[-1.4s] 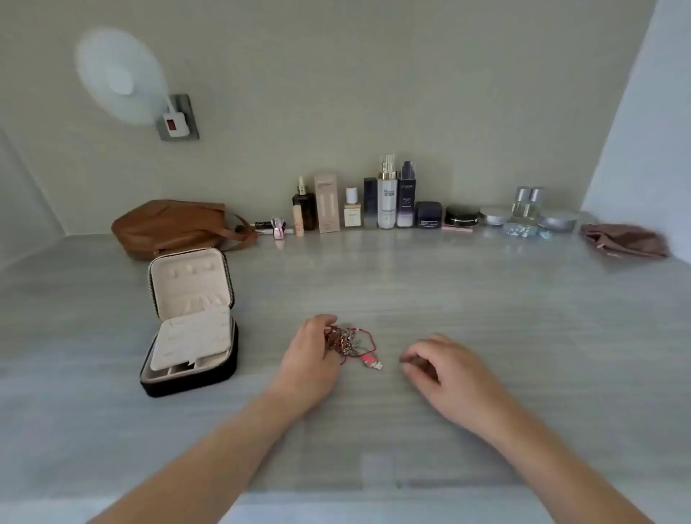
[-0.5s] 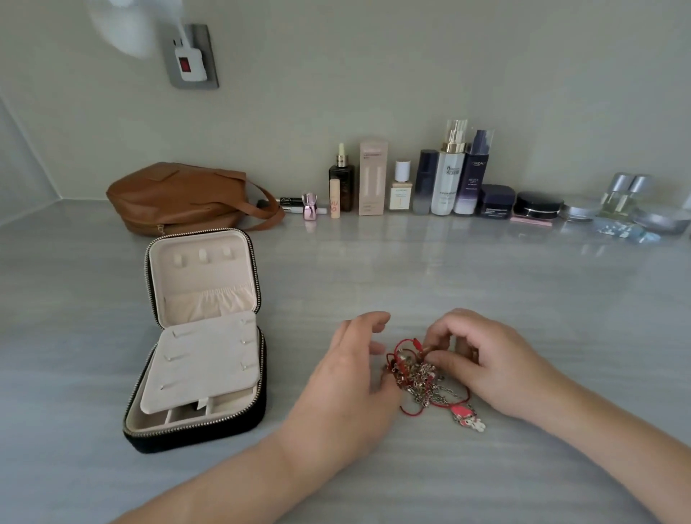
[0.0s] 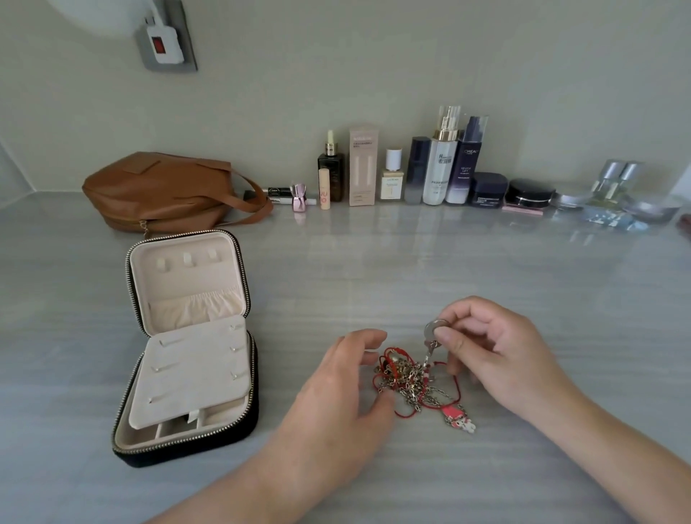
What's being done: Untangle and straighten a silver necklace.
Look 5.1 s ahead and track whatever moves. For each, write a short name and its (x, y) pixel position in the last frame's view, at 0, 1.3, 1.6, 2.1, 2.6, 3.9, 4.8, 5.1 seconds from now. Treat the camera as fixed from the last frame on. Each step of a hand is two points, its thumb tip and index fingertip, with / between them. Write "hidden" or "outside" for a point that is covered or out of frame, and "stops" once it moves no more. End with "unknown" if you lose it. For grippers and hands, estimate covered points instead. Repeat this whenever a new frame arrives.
silver necklace with round pendant: (431, 348) (438, 341) (453, 295) (440, 234) (418, 220) (448, 153) (489, 107) (437, 249)
left hand: (393, 380)/(395, 337) (351, 309)/(352, 306) (446, 306)/(456, 315) (389, 256)/(404, 271) (425, 294)/(446, 307) (371, 266)/(382, 281) (357, 273)/(369, 284) (319, 279)/(330, 295)
right hand: (432, 332)/(435, 332) (437, 317)/(443, 299) (454, 276)/(447, 270) (456, 212)/(448, 206) (421, 90)/(416, 80) outside outside (571, 170)/(569, 157)

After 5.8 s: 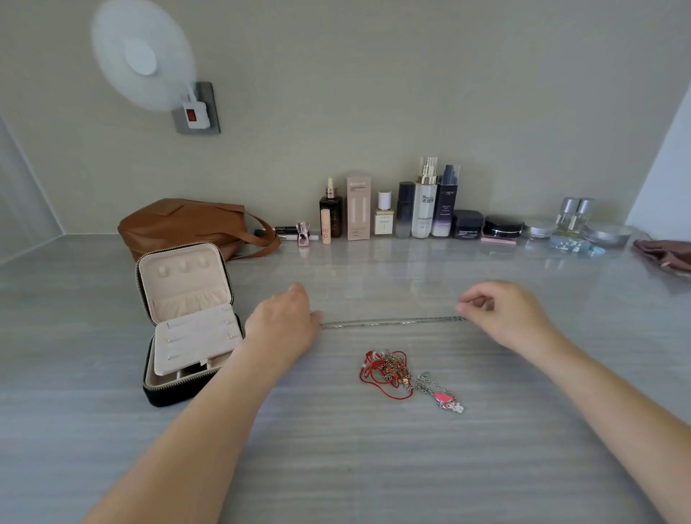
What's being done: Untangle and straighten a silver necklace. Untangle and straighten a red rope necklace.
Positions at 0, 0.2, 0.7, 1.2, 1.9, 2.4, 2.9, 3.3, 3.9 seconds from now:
tangled gold chains with black charm: (391, 370) (391, 370) (396, 363) (395, 359) (392, 354) (391, 354) (391, 362) (395, 362) (389, 368)
left hand: (315, 305)/(298, 300) (389, 334)/(386, 333) (366, 363)/(368, 361) (395, 339)/(394, 335) (390, 326)/(391, 332) (389, 332)/(387, 345) (389, 329)/(384, 340) (390, 335)/(385, 345) (385, 310)/(391, 338)
right hand: (456, 306)/(458, 303) (392, 352)/(393, 346) (401, 327)/(401, 333) (401, 327)/(403, 335) (397, 336)/(394, 340) (397, 324)/(400, 336) (388, 348)/(394, 346) (393, 334)/(389, 342) (391, 326)/(387, 329)

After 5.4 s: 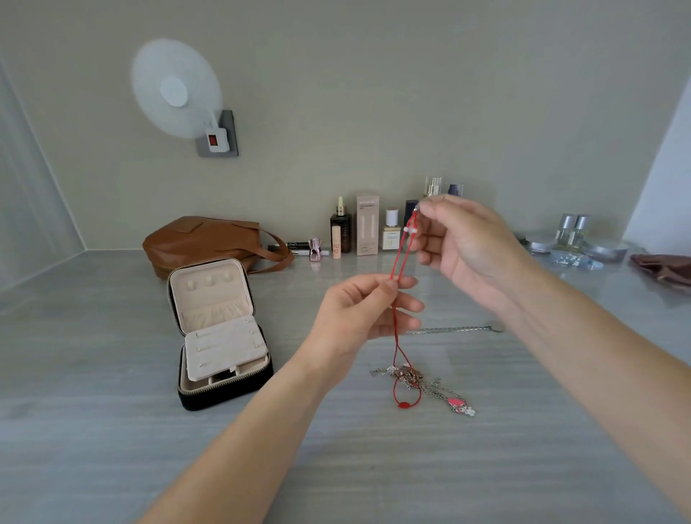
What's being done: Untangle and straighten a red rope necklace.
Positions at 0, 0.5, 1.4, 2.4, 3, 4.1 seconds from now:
red cord necklace: (397, 303) (411, 260) (456, 245) (438, 351) (429, 349) (423, 341)
tangled gold chains with black charm: (404, 375) (404, 375) (424, 376) (409, 355) (402, 358) (387, 350)
left hand: (396, 283)/(416, 288) (382, 316)/(396, 316) (443, 369)/(436, 366) (408, 331)/(409, 315) (407, 327)/(394, 297) (366, 317)/(388, 320)
right hand: (414, 205)/(418, 215) (448, 142)/(454, 148) (473, 110)/(482, 117) (441, 315)/(420, 317) (421, 331)/(409, 321) (440, 333)/(442, 335)

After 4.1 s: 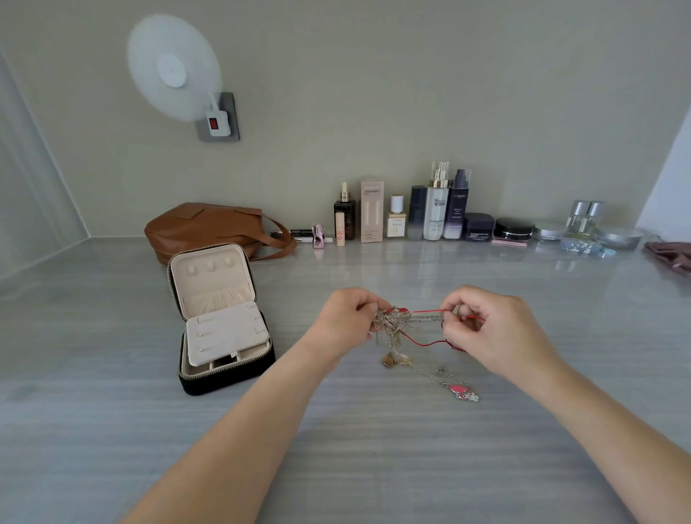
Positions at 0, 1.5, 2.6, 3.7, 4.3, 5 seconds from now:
red cord necklace: (428, 328) (443, 331) (439, 328) (421, 360) (427, 348) (451, 331)
tangled gold chains with black charm: (391, 337) (401, 351) (395, 359) (392, 339) (385, 329) (387, 346)
left hand: (369, 304)/(392, 307) (416, 320)/(409, 321) (388, 346)/(387, 345) (390, 293)/(391, 299) (381, 287)/(385, 292) (391, 321)/(392, 314)
right hand: (445, 320)/(447, 322) (446, 306)/(446, 311) (452, 298)/(450, 301) (405, 335)/(412, 345) (433, 316)/(436, 326) (468, 284)/(472, 292)

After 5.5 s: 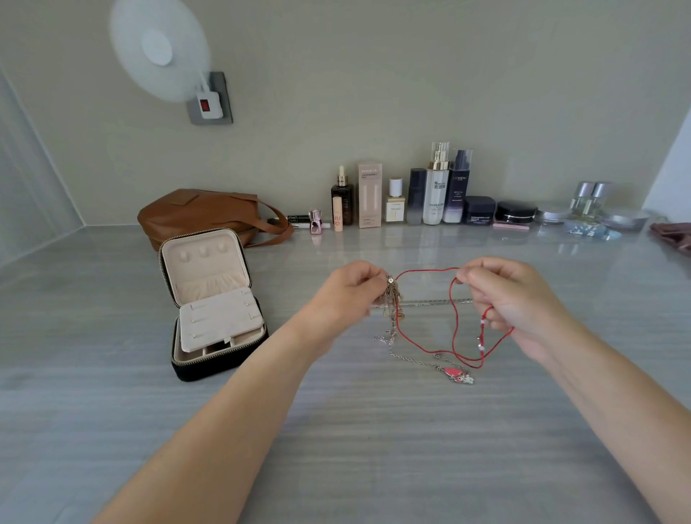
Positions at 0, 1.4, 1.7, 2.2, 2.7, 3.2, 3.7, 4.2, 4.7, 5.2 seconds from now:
red cord necklace: (448, 319) (418, 338) (410, 338) (415, 342) (434, 341) (432, 327) (425, 330) (413, 333) (412, 340) (397, 353)
silver necklace with pink pendant: (443, 368) (425, 359) (423, 359) (430, 362) (420, 357) (418, 348) (427, 349) (419, 346) (425, 356) (429, 358)
tangled gold chains with black charm: (390, 306) (373, 279) (379, 284) (391, 286) (397, 286) (394, 274) (374, 274) (359, 276) (359, 287) (363, 331)
left hand: (387, 274)/(395, 283) (364, 255)/(371, 255) (370, 261)/(379, 262) (385, 267)/(396, 271) (380, 261)/(390, 269) (384, 260)/(405, 257) (380, 255)/(383, 262) (365, 243)/(370, 259) (368, 253)/(370, 269) (367, 287)/(366, 303)
right hand: (460, 276)/(460, 283) (434, 322)/(442, 325) (394, 306)/(398, 316) (391, 302)/(399, 304) (418, 286)/(420, 289) (420, 261)/(422, 261) (414, 259)/(417, 258) (404, 267)/(404, 273) (404, 293)/(401, 298) (445, 355)/(442, 361)

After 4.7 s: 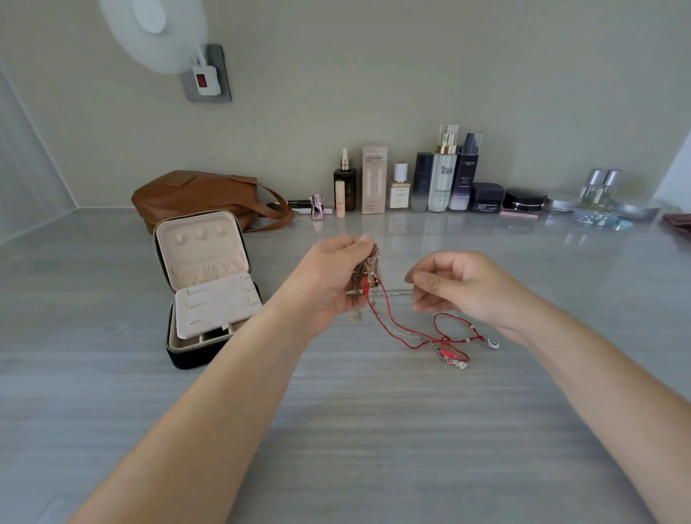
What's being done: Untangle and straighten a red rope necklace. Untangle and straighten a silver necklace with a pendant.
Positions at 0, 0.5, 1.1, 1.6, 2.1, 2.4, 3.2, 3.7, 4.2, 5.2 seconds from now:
red cord necklace: (421, 330) (404, 343) (412, 347) (412, 347) (408, 312) (397, 315) (403, 330) stops
silver necklace with pink pendant: (434, 346) (436, 348) (438, 345) (430, 324) (441, 276) (427, 264) (422, 207) (412, 209) (402, 221) (418, 162)
tangled gold chains with black charm: (366, 272) (369, 319) (373, 339) (363, 334) stops
left hand: (374, 238)/(377, 254) (373, 273)/(371, 290) (382, 299)/(372, 301) (413, 275)/(427, 290) (441, 274)/(441, 275) (424, 255)/(432, 270) (395, 235)/(409, 245) (415, 219)/(407, 223) (401, 228)/(396, 238) (377, 247)/(374, 254)
right hand: (411, 280)/(408, 285) (454, 345)/(450, 351) (441, 339)/(449, 331) (444, 318)/(448, 324) (433, 254)/(441, 264) (426, 262)/(429, 260) (457, 122)/(463, 122) (415, 187)/(417, 189) (408, 205)/(408, 206) (425, 70)/(425, 65)

